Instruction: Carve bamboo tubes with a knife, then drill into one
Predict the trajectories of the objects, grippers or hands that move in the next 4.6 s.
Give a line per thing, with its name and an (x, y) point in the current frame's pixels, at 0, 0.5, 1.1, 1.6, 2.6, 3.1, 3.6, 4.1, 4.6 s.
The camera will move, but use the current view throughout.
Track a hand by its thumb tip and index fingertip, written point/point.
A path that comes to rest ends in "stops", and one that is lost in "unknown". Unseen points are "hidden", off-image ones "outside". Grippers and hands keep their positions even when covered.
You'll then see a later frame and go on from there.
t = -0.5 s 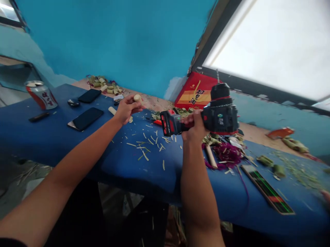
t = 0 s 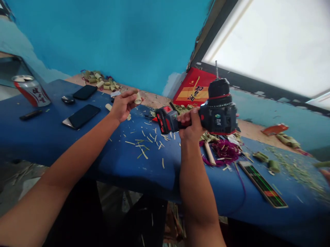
short pale bamboo tube: (137, 99) (128, 90) (132, 92) stops
black and red cordless drill: (207, 116) (166, 124) (155, 125) stops
left hand: (137, 91)/(137, 91) (124, 83)/(128, 88) (127, 85)/(131, 88) (128, 87)/(132, 88) (126, 86)/(131, 87) stops
right hand: (194, 107)/(190, 114) (160, 120)/(160, 118) (154, 124)/(152, 119) (153, 125)/(152, 120) (153, 125)/(153, 125) (153, 126)/(153, 125) (154, 125)/(154, 127) (153, 127)/(157, 131) (152, 128)/(159, 132)

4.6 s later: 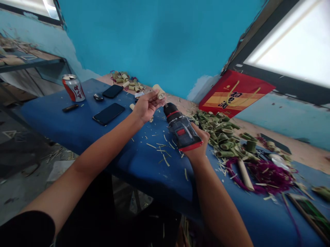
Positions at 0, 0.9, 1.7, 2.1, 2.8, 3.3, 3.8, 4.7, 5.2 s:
short pale bamboo tube: (159, 92) (162, 95) (162, 95) (165, 95) (166, 95) (166, 95) (167, 95) (169, 94) (166, 96)
left hand: (154, 86)/(157, 88) (160, 87)/(160, 92) (160, 90)/(160, 92) (164, 92)/(163, 94) (165, 91)/(163, 93) (165, 91)/(163, 94) (168, 93)/(165, 95) (168, 96)/(172, 94) (166, 93)/(171, 91)

